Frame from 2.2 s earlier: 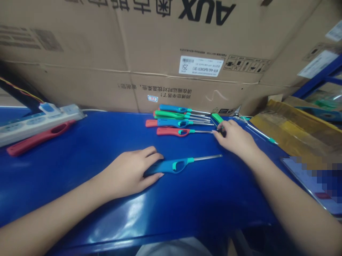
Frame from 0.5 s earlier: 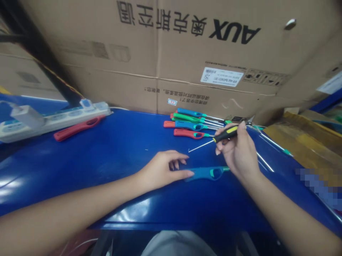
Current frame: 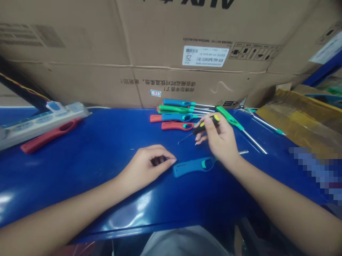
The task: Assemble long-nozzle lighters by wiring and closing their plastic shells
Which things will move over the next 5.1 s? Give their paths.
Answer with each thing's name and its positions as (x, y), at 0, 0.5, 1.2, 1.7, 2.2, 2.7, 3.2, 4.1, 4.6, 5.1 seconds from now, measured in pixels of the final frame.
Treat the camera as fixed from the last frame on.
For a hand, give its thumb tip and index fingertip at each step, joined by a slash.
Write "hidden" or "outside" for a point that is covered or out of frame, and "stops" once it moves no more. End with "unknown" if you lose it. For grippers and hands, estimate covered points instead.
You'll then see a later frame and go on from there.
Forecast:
blue long-nozzle lighter: (206, 164) (206, 164) (206, 164) (203, 165) (201, 165) (200, 165) (199, 165) (209, 152) stops
black and yellow screwdriver: (198, 129) (201, 132) (202, 144) (209, 153) (207, 148) (202, 151) (199, 153) (211, 131) (207, 133) (215, 137)
left hand: (176, 161)/(176, 161) (176, 156)/(174, 151) (181, 167)/(183, 169) (184, 173)/(186, 176) (183, 184)/(185, 156) (181, 180)/(186, 162) (181, 179)/(185, 163) (194, 161)/(198, 151) stops
right hand: (204, 115)/(204, 122) (223, 106)/(209, 122) (215, 131)/(209, 134) (221, 150)/(210, 148) (219, 136)/(211, 138) (210, 143)/(205, 144) (203, 149)/(200, 145) (197, 137)/(196, 115) (210, 125)/(194, 108) (206, 134)/(195, 119)

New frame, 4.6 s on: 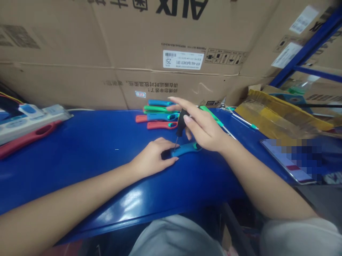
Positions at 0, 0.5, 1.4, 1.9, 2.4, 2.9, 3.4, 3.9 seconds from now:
right hand: (182, 120)/(168, 106) (177, 128)/(169, 116) (178, 125)/(172, 121) (176, 128)/(166, 117) (176, 123)/(169, 115) (172, 132)/(173, 120) (176, 128)/(165, 114) (176, 127)/(171, 119)

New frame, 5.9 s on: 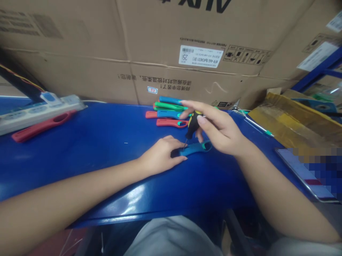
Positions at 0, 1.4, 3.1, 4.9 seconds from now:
blue long-nozzle lighter: (202, 146) (202, 145) (203, 148) (229, 118)
black and yellow screwdriver: (191, 130) (191, 131) (198, 129) (236, 120)
red lighter shell half: (45, 125) (45, 125) (45, 125) (67, 114)
left hand: (186, 159)/(190, 148) (186, 158)/(190, 147) (186, 158)/(190, 148) (81, 121)/(78, 116)
right hand: (196, 122)/(181, 110) (195, 121)/(181, 114) (182, 136)/(185, 122) (229, 117)/(232, 114)

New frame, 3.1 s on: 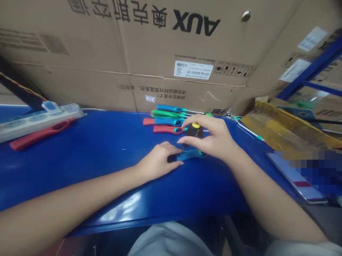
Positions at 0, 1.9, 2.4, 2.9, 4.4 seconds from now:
blue long-nozzle lighter: (198, 153) (223, 124) hidden hidden (226, 127)
black and yellow screwdriver: (191, 135) (230, 126) (222, 134) (216, 131) (214, 131)
red lighter shell half: (44, 133) (67, 122) (62, 123) (65, 119) (182, 156)
left hand: (183, 163)/(186, 154) (80, 129)/(77, 123) (73, 123)/(69, 117) (87, 118)/(83, 111) (169, 160)/(171, 151)
right hand: (177, 142)/(179, 129) (223, 123)/(225, 120) (211, 126)/(212, 122) (209, 122)/(210, 117) (195, 167)/(201, 167)

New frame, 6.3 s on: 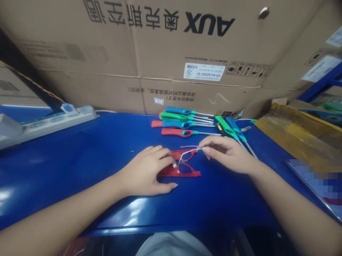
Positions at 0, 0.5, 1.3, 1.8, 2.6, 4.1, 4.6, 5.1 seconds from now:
red lighter shell half: (179, 171) (179, 164) stops
metal nozzle with teal tip and igniter wires: (214, 148) (205, 151) (201, 166) (199, 170) (193, 170) stops
left hand: (174, 182)/(174, 167) (178, 169)/(175, 156) (175, 158)/(173, 163) (178, 154)/(174, 174) (185, 158)/(181, 178) (183, 172)/(177, 180) (182, 165)/(178, 181) (182, 170)/(177, 179)
right hand: (201, 149)/(198, 151) (198, 152)/(198, 154) (195, 169)/(194, 176) (196, 171)/(190, 177) (187, 172)/(189, 178) (183, 181)/(187, 186) (183, 179)/(185, 185) (183, 178)/(186, 184)

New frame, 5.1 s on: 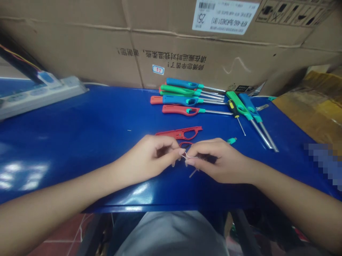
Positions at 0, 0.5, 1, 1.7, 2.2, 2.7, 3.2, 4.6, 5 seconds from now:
left hand: (186, 152)/(179, 162) (185, 149)/(178, 164) (188, 152)/(180, 164) (190, 153)/(184, 166) (186, 156)/(181, 168) (183, 142)/(177, 163) (189, 155)/(181, 163) (186, 162)/(193, 155) (187, 168)/(187, 150)
right hand: (187, 161)/(190, 168) (188, 156)/(187, 159) (189, 158)/(189, 163) (192, 159)/(191, 166) (191, 163)/(189, 167) (191, 158)/(191, 161) (188, 157)/(190, 160) (187, 163)/(188, 164) (192, 155)/(189, 157)

